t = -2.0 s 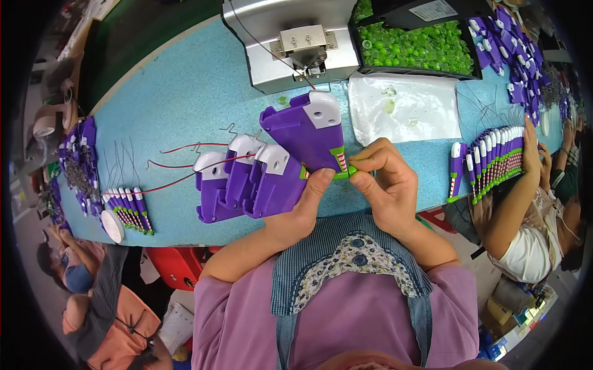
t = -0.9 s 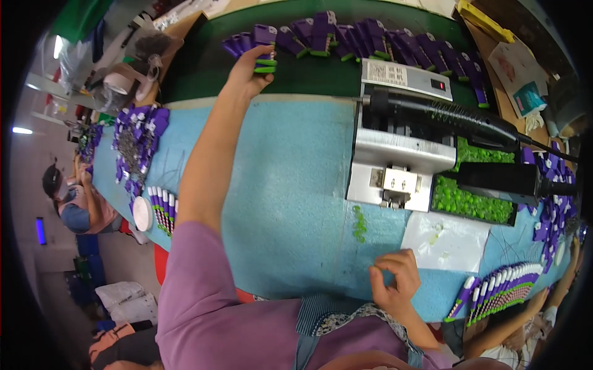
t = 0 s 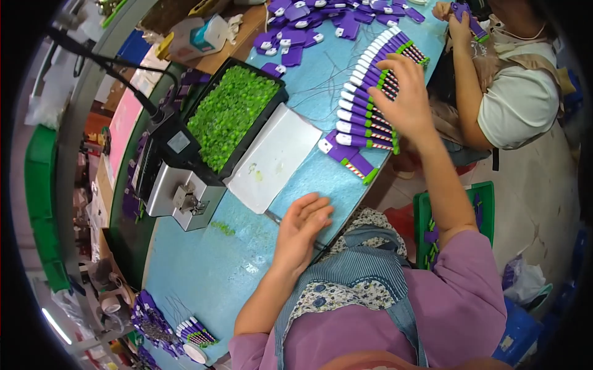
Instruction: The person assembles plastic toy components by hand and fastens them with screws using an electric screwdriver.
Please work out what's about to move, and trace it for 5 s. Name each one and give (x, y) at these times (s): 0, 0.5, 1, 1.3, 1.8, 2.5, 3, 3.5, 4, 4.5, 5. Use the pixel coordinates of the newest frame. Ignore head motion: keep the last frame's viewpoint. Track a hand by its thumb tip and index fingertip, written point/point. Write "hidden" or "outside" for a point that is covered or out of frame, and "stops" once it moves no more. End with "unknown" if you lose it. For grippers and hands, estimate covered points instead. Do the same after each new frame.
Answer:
large stack of purple toy wings: (364, 118) (367, 117) (361, 105) (352, 103) (348, 100) (313, 99) (158, 256) (169, 239) (161, 255) stops
bunch of four purple toy wings: (397, 48) (397, 48) (397, 48) (397, 48) (397, 48) (397, 48) (397, 48) (397, 48) (397, 48) (397, 48) (391, 68)
left hand: (325, 214)/(316, 195) (362, 148)/(366, 151) (366, 130)/(365, 129) (362, 117)/(357, 115) (359, 111)/(356, 111) (335, 131)/(314, 120) (168, 277)/(165, 271) (153, 256)/(179, 253) (141, 271)/(141, 274) (251, 254)/(248, 250) (262, 245)/(260, 242)
right hand: (377, 88)/(383, 66) (390, 91)/(396, 75) (385, 93)/(393, 84) (382, 95)/(386, 88) (379, 105)/(388, 97) (351, 107)/(361, 93) (166, 254)/(163, 241) (173, 248)/(176, 232) (180, 266)/(167, 258) (380, 85)/(396, 28) (381, 45)/(404, 29)

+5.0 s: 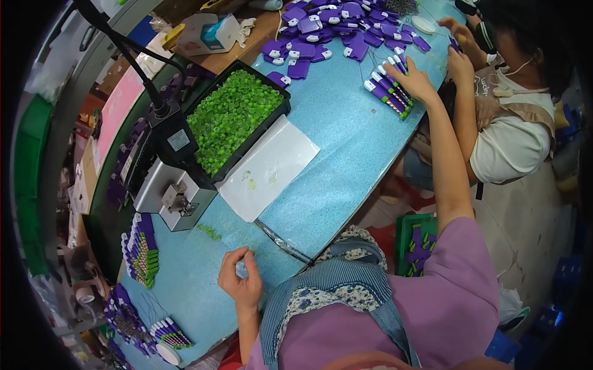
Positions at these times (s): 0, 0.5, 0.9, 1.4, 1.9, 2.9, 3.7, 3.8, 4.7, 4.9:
bunch of four purple toy wings: (389, 92) (396, 74) (401, 71) (197, 244) (170, 249) (173, 249) (171, 241) (171, 238) (202, 252) (212, 261)
black electric screwdriver: (141, 159) (141, 159) (141, 159) (141, 159) (141, 159) (141, 159) (140, 166) (151, 168) (189, 216) (146, 209)
left hand: (248, 254)/(246, 250) (237, 261)/(235, 257) (234, 269)/(231, 265) (247, 294)/(213, 294) (176, 260)/(181, 265) (190, 258)/(173, 264) (182, 248)/(160, 253) (184, 247)/(154, 248) (209, 259)/(194, 261) (212, 264)/(209, 253)
right hand: (384, 69)/(407, 56) (398, 91)/(407, 62) (400, 89)/(412, 79) (232, 269)/(202, 243) (202, 273)/(179, 250) (137, 164)/(142, 133) (138, 169)/(141, 140) (153, 177)/(153, 146) (199, 228)/(185, 198) (140, 198)/(124, 174)

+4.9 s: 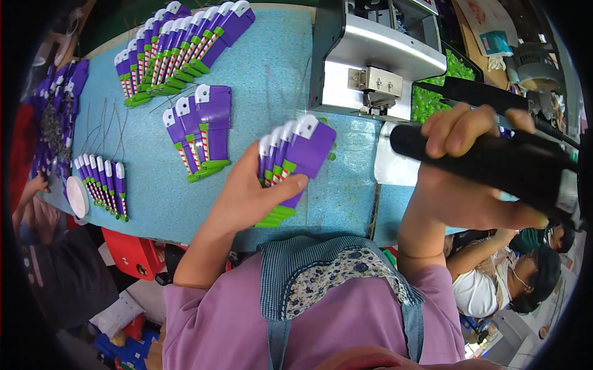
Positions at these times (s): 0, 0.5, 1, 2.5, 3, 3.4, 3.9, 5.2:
bunch of four purple toy wings: (292, 166) (327, 179) (330, 182) (335, 178) (345, 179) (342, 179) (349, 179) (352, 177)
black electric screwdriver: (491, 166) (469, 181) (461, 177) (455, 165) (478, 135) (449, 161) (458, 163) (483, 135)
left hand: (304, 180)/(290, 150) (340, 192)/(325, 158) (348, 194)/(338, 160) (355, 196)/(338, 161) (361, 194)/(345, 161) (361, 196)/(347, 161) (368, 200)/(360, 164) (366, 197)/(350, 160)
right hand: (539, 240)/(520, 102) (536, 278)/(518, 124) (523, 260)/(485, 117) (517, 239)/(470, 107) (549, 207)/(510, 84) (518, 238)/(466, 99) (533, 245)/(506, 88) (553, 221)/(527, 90)

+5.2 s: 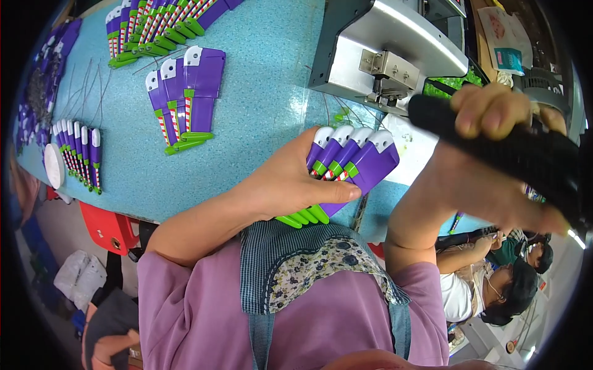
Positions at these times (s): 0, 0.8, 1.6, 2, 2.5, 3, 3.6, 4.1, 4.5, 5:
bunch of four purple toy wings: (347, 166) (339, 172) (325, 152) (319, 152) (321, 159) (324, 159) (320, 160) (324, 156) (318, 154) (319, 155)
black electric screwdriver: (505, 148) (462, 180) (491, 191) (518, 155) (502, 177) (504, 152) (491, 164) (510, 124) (488, 174) (484, 157)
left hand: (360, 191)/(345, 147) (366, 199)/(356, 152) (341, 171)/(324, 123) (340, 177)/(333, 147) (345, 181)/(332, 152) (345, 181)/(332, 152) (344, 178)/(333, 149) stops
right hand: (552, 248)/(558, 117) (509, 257)/(480, 109) (521, 276)/(530, 150) (547, 250)/(562, 114) (529, 297)/(557, 119) (547, 256)/(554, 96) (529, 255)/(505, 92) (558, 212)/(540, 59) (532, 254)/(503, 99) (536, 235)/(495, 84)

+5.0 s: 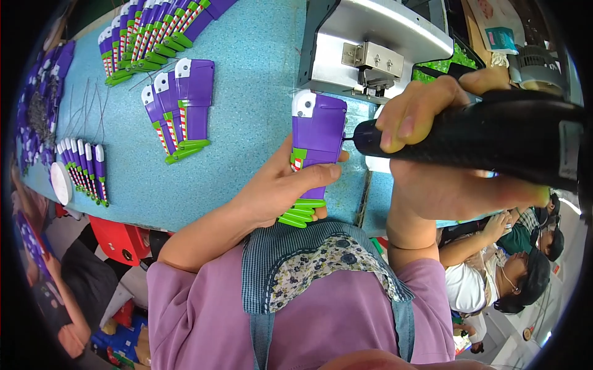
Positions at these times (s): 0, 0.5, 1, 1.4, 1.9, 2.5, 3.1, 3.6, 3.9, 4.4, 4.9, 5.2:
bunch of four purple toy wings: (315, 153) (309, 150) (310, 151) (295, 126) outside outside outside outside outside hidden hidden hidden
small bunch of purple toy wings: (179, 108) (179, 108) (179, 108) (179, 108) (179, 108) (179, 108) (216, 89) outside (254, 6) (266, 144) (312, 166) (317, 170)
black electric screwdriver: (477, 139) (485, 150) (471, 145) (498, 165) (457, 134) (453, 139) (444, 145) (449, 142) (446, 138) (482, 145) (504, 145) (487, 177)
left hand: (338, 170)/(331, 142) (336, 168)/(331, 141) (334, 169)/(326, 143) (315, 156)/(310, 116) outside outside (230, 108)/(190, 84) (248, 11)/outside (248, 31)/(224, 6) (280, 167)/(259, 134) (331, 187)/(320, 147) (340, 190)/(334, 144)
right hand: (541, 219)/(479, 60) (542, 235)/(513, 80) (525, 221)/(451, 81) (554, 235)/(542, 103) (483, 183)/(438, 98) (472, 187)/(430, 97) (446, 187)/(419, 101) (452, 184)/(422, 99) (457, 184)/(419, 97) (509, 213)/(472, 88) (548, 244)/(535, 80) (531, 268)/(498, 102)

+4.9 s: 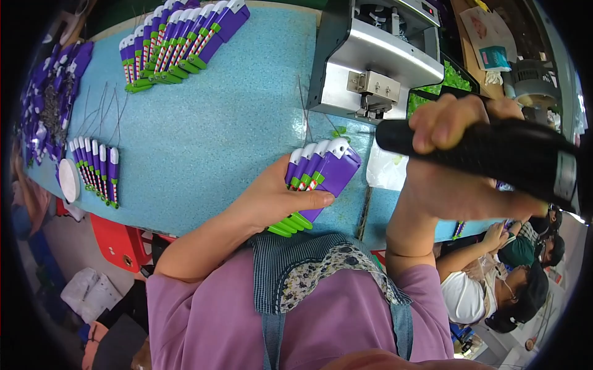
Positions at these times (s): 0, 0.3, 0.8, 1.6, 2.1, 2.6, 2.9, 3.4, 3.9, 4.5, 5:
small bunch of purple toy wings: (318, 180) (322, 184) (329, 178) (329, 178) (332, 182) (334, 177) (339, 177) (333, 181) (331, 163) (319, 171) (321, 172)
black electric screwdriver: (482, 153) (467, 179) (487, 137) (454, 152) (454, 161) (459, 143) (470, 143) (431, 150) (457, 185) (473, 164) (463, 151)
left hand: (335, 199)/(325, 163) (343, 200)/(338, 161) (347, 195)/(340, 159) (351, 194)/(345, 158) (355, 196)/(347, 164) (354, 194)/(346, 160) (355, 198)/(349, 160) (359, 202)/(354, 163) (348, 190)/(334, 152) (341, 190)/(330, 171) (342, 193)/(330, 170)
right hand: (533, 235)/(506, 95) (517, 255)/(472, 117) (545, 214)/(508, 81) (523, 218)/(459, 86) (522, 225)/(458, 90) (536, 218)/(482, 73) (538, 216)/(490, 85) (502, 204)/(417, 87) (511, 248)/(479, 131) (535, 251)/(512, 100) (528, 232)/(482, 78)

